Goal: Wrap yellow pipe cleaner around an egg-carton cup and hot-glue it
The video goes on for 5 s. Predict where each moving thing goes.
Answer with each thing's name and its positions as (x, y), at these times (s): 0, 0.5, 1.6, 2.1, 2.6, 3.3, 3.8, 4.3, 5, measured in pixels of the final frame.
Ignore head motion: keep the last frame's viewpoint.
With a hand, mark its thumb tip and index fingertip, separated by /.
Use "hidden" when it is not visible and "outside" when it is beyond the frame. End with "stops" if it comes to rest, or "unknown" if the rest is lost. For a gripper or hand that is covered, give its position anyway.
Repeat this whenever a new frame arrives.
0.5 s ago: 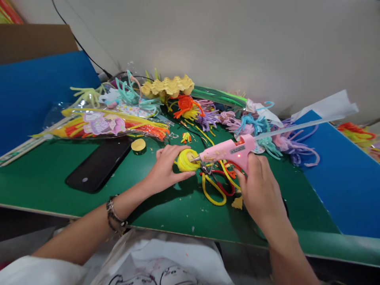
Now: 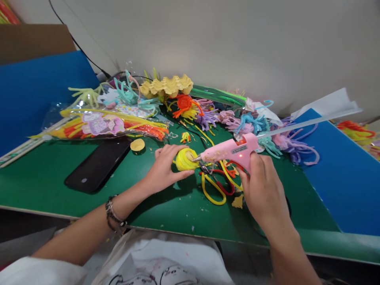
pink hot glue gun: (234, 150) (271, 155) (276, 173) stops
long yellow pipe cleaner: (226, 171) (226, 171) (228, 173) (228, 173) (220, 161) (229, 183) stops
left hand: (192, 169)/(189, 150) (189, 165)/(187, 150) (186, 169)/(188, 151) (187, 169)/(183, 151) (189, 170)/(187, 150) (190, 170)/(189, 152) (192, 171)/(184, 150) (194, 175)/(187, 158) (195, 176)/(188, 161)
right hand: (241, 167)/(242, 151) (251, 169)/(275, 155) (208, 140)/(207, 138) (197, 138)/(200, 132) (209, 148)/(203, 151) (199, 166)/(194, 169) stops

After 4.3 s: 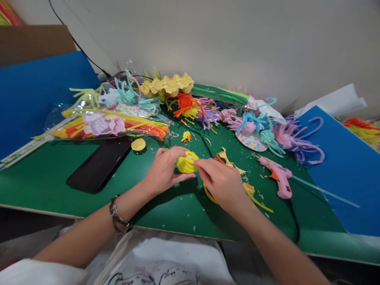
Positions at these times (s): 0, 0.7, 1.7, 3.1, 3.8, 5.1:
yellow pipe-cleaner-wrapped egg-carton cup: (187, 163) (188, 163) (187, 160) (187, 161) (185, 158) (185, 154)
long yellow pipe cleaner: (230, 183) (230, 184) (228, 185) (225, 189) (225, 197) (213, 198)
left hand: (195, 174)/(187, 158) (196, 175)/(189, 160) (195, 171)/(183, 153) (194, 171)/(182, 157) (189, 164)/(177, 152) (172, 144)/(187, 148)
right hand: (200, 167)/(195, 170) (201, 168)/(194, 169) (202, 172)/(194, 169) (202, 175)/(195, 172) (195, 174)/(185, 171) (191, 183)/(181, 168)

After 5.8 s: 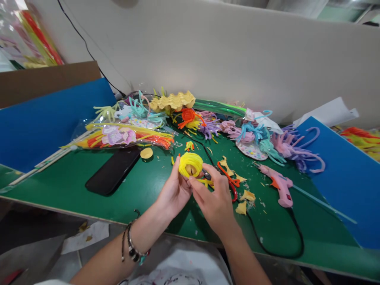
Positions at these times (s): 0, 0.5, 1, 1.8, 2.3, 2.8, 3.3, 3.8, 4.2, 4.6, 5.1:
yellow pipe-cleaner-wrapped egg-carton cup: (191, 165) (193, 169) (194, 173) (194, 174) (191, 183) (189, 176) (189, 166) (179, 152) (181, 152) (178, 153) (181, 154)
long yellow pipe cleaner: (207, 184) (207, 185) (205, 183) (211, 177) (209, 182) (227, 197) (243, 167) (175, 92) (176, 96) (170, 97) (177, 93)
left hand: (179, 158)/(193, 161) (183, 162)/(198, 164) (183, 166)/(197, 166) (173, 162)/(178, 169) (197, 198)/(199, 164) (194, 187)/(196, 162) (191, 168)/(193, 152) (169, 145)/(184, 144) (171, 145)/(186, 144) (171, 142)/(185, 144) (175, 145)/(187, 148)
right hand: (196, 183)/(189, 179) (203, 181)/(191, 183) (201, 183)/(200, 195) (200, 186)/(212, 176) (196, 194)/(208, 174) (230, 174)/(239, 179) (286, 189)/(292, 196) (281, 186)/(284, 194) (283, 188)/(288, 195) (272, 180)/(274, 182) (285, 184)/(289, 199)

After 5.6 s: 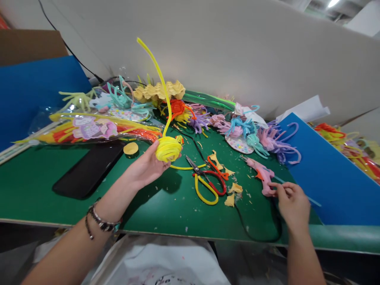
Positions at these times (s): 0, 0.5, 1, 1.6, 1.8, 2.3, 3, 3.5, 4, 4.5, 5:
yellow pipe-cleaner-wrapped egg-carton cup: (169, 150) (169, 150) (173, 154) (176, 155) stops
pink hot glue gun: (262, 173) (262, 172) (261, 171) (240, 150) (222, 147) (215, 144) (214, 142) (215, 143) (218, 143) (261, 159) (261, 161)
long yellow pipe cleaner: (164, 85) (167, 88) (191, 96) (229, 140) (232, 151) (235, 140) (245, 144) (249, 158) (244, 163) (232, 153) (225, 155)
left hand: (160, 140)/(175, 142) (162, 140)/(176, 142) (171, 147)/(177, 149) (181, 160)/(178, 144) (182, 163)/(179, 143) (185, 166)/(182, 142) (181, 165)/(179, 143) (180, 164)/(178, 142) stops
right hand: (272, 181)/(280, 186) (267, 179)/(269, 184) (252, 174)/(263, 179) (234, 167)/(246, 156) (218, 166)/(229, 150) (213, 162)/(222, 145) (221, 159)/(222, 146) (225, 161)/(223, 145) (229, 161)/(229, 143) (262, 171)/(261, 167) unknown

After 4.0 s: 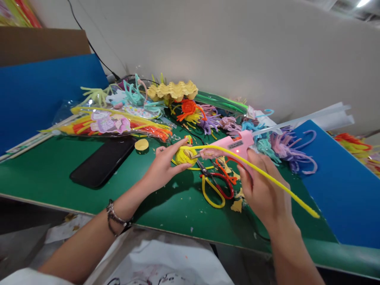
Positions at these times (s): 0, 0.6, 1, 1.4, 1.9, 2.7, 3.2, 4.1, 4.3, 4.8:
yellow pipe-cleaner-wrapped egg-carton cup: (186, 157) (187, 157) (187, 158) (186, 158) (187, 158) (188, 159) (189, 161) stops
pink hot glue gun: (235, 146) (275, 166) (274, 168) (273, 170) (267, 169) stops
long yellow pipe cleaner: (257, 169) (245, 157) (237, 159) (235, 160) (236, 159) (239, 161) (248, 171) (219, 197) (218, 199) (209, 203)
left hand: (187, 163)/(188, 140) (190, 161)/(187, 141) (190, 162)/(188, 142) (190, 162)/(188, 142) (191, 162)/(188, 142) (191, 164)/(189, 144) (192, 167)/(191, 145) (195, 173)/(199, 150) (194, 170)/(197, 148) (196, 170)/(183, 158)
right hand: (243, 166)/(243, 147) (275, 178)/(273, 175) unknown

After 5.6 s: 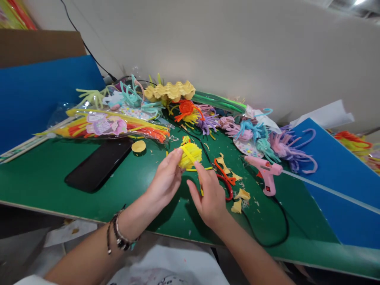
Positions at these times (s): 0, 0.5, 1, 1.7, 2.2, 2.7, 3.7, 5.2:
yellow pipe-cleaner-wrapped egg-carton cup: (190, 156) (189, 159) (192, 168) (202, 173) (199, 183) (190, 157) (192, 149) (192, 154)
long yellow pipe cleaner: (201, 186) (200, 178) (198, 181) (215, 182) (210, 191) (207, 176) (212, 180) (209, 184)
left hand: (183, 147)/(185, 149) (175, 151)/(190, 153) (180, 161)/(195, 159) (177, 178)/(173, 156) (199, 204)/(208, 164) (192, 172)/(195, 146) (193, 158)/(196, 140) (195, 163)/(196, 146)
right hand: (190, 181)/(196, 156) (189, 182)/(203, 155) (193, 182)/(200, 155) (200, 184)/(207, 159) (200, 196)/(201, 171) (205, 202)/(216, 158) (253, 173)/(226, 146) (237, 163)/(240, 168)

